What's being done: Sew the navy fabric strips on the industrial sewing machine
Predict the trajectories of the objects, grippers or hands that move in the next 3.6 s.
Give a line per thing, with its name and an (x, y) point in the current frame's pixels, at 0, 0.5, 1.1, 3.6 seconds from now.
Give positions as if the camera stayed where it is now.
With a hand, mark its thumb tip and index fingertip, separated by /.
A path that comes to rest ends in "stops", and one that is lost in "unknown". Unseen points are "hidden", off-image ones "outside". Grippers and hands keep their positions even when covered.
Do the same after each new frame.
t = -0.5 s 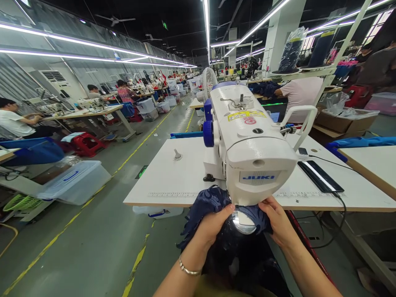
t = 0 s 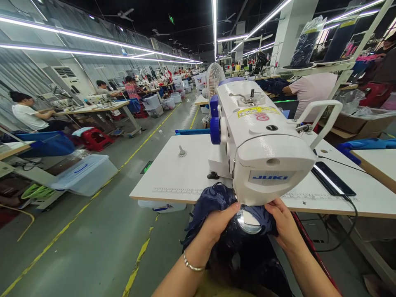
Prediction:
navy patterned fabric garment: (217, 205) (218, 202) (216, 204) (221, 250)
left hand: (239, 205)/(238, 205) (239, 204)/(237, 203) (239, 205)/(239, 204) (213, 219)/(228, 224)
right hand: (265, 204)/(266, 205) (265, 204)/(267, 204) (265, 204)/(265, 202) (293, 266)/(299, 267)

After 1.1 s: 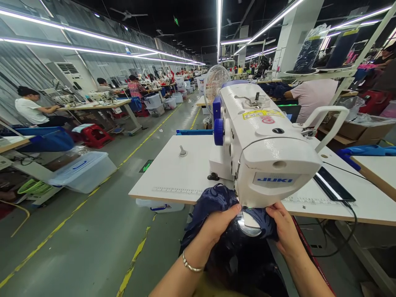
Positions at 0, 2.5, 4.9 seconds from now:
navy patterned fabric garment: (217, 205) (220, 252) (215, 211)
left hand: (240, 207)/(239, 206) (213, 220)/(228, 226) (245, 207)/(245, 207)
right hand: (266, 207)/(266, 205) (292, 271)/(298, 272) (267, 174)/(267, 178)

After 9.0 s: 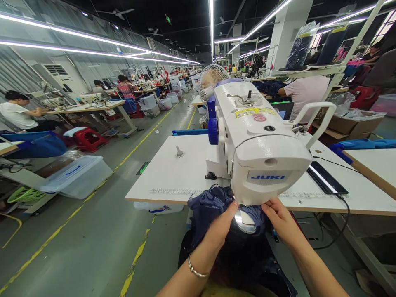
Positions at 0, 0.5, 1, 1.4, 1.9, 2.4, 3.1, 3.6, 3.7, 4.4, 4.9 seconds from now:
navy patterned fabric garment: (214, 210) (214, 210) (214, 210) (212, 213) (208, 215) (229, 233) (231, 250) (224, 243) (224, 244) (234, 252) (220, 214)
left hand: (237, 201)/(240, 201) (237, 201)/(241, 199) (238, 200)/(240, 199) (236, 202)/(241, 205) (227, 207)/(231, 215) (226, 211)/(227, 220) (223, 224)/(229, 232) (241, 255)/(243, 271) (242, 261)/(240, 275) (232, 246)/(230, 261) (236, 206)/(233, 215)
right hand: (262, 203)/(259, 203) (261, 203)/(260, 204) (262, 202)/(259, 203) (262, 203)/(256, 199) (259, 204)/(254, 198) (259, 203)/(257, 203) (290, 250)/(283, 245) (249, 240)/(239, 239) (246, 248)/(242, 247) (260, 245)/(255, 246) (261, 198)/(259, 202)

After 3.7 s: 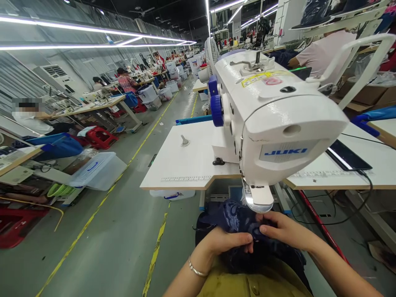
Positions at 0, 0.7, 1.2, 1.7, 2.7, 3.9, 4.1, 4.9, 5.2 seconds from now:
navy patterned fabric garment: (235, 223) (246, 230) (230, 196) (225, 192) (225, 194) (221, 193) (220, 193) (225, 192) (225, 192)
left hand: (254, 237)/(253, 249) (243, 225)/(242, 237) (245, 187)/(243, 196) (249, 188)/(250, 188) (250, 187)/(247, 182) unknown
right hand: (257, 225)/(253, 224) (272, 222)/(267, 223) (272, 178)/(270, 182) (263, 147)/(264, 151) (276, 154)/(275, 156) (263, 186)/(259, 183) (260, 182)/(256, 170) (274, 183)/(272, 183) (272, 183)/(270, 183)

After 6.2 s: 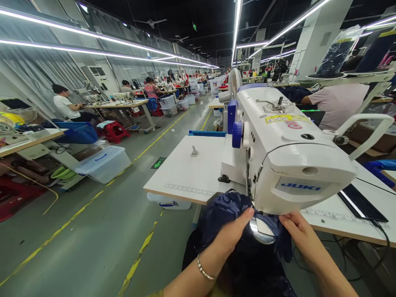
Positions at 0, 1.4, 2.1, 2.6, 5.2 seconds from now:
navy patterned fabric garment: (226, 214) (249, 251) (239, 257) (255, 260) (228, 213)
left hand: (252, 210)/(251, 207) (246, 233)/(245, 235) (251, 256)/(258, 271) (252, 273)/(249, 272) unknown
right hand: (279, 214)/(273, 209) (304, 250)/(303, 254) (259, 260)/(256, 258) (301, 244)/(298, 250) (272, 219)/(270, 221)

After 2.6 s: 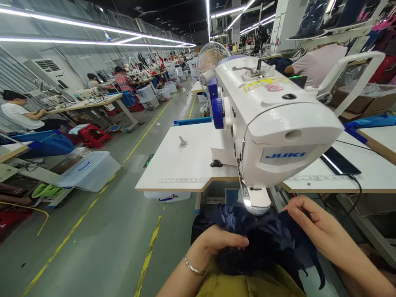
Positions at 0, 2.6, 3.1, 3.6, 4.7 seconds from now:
navy patterned fabric garment: (251, 233) (221, 196) (221, 196) (221, 192) (225, 194)
right hand: (290, 210)/(288, 216) (263, 193)/(262, 195) (263, 189)/(265, 194) (267, 192)/(258, 191) (264, 184)/(257, 177)

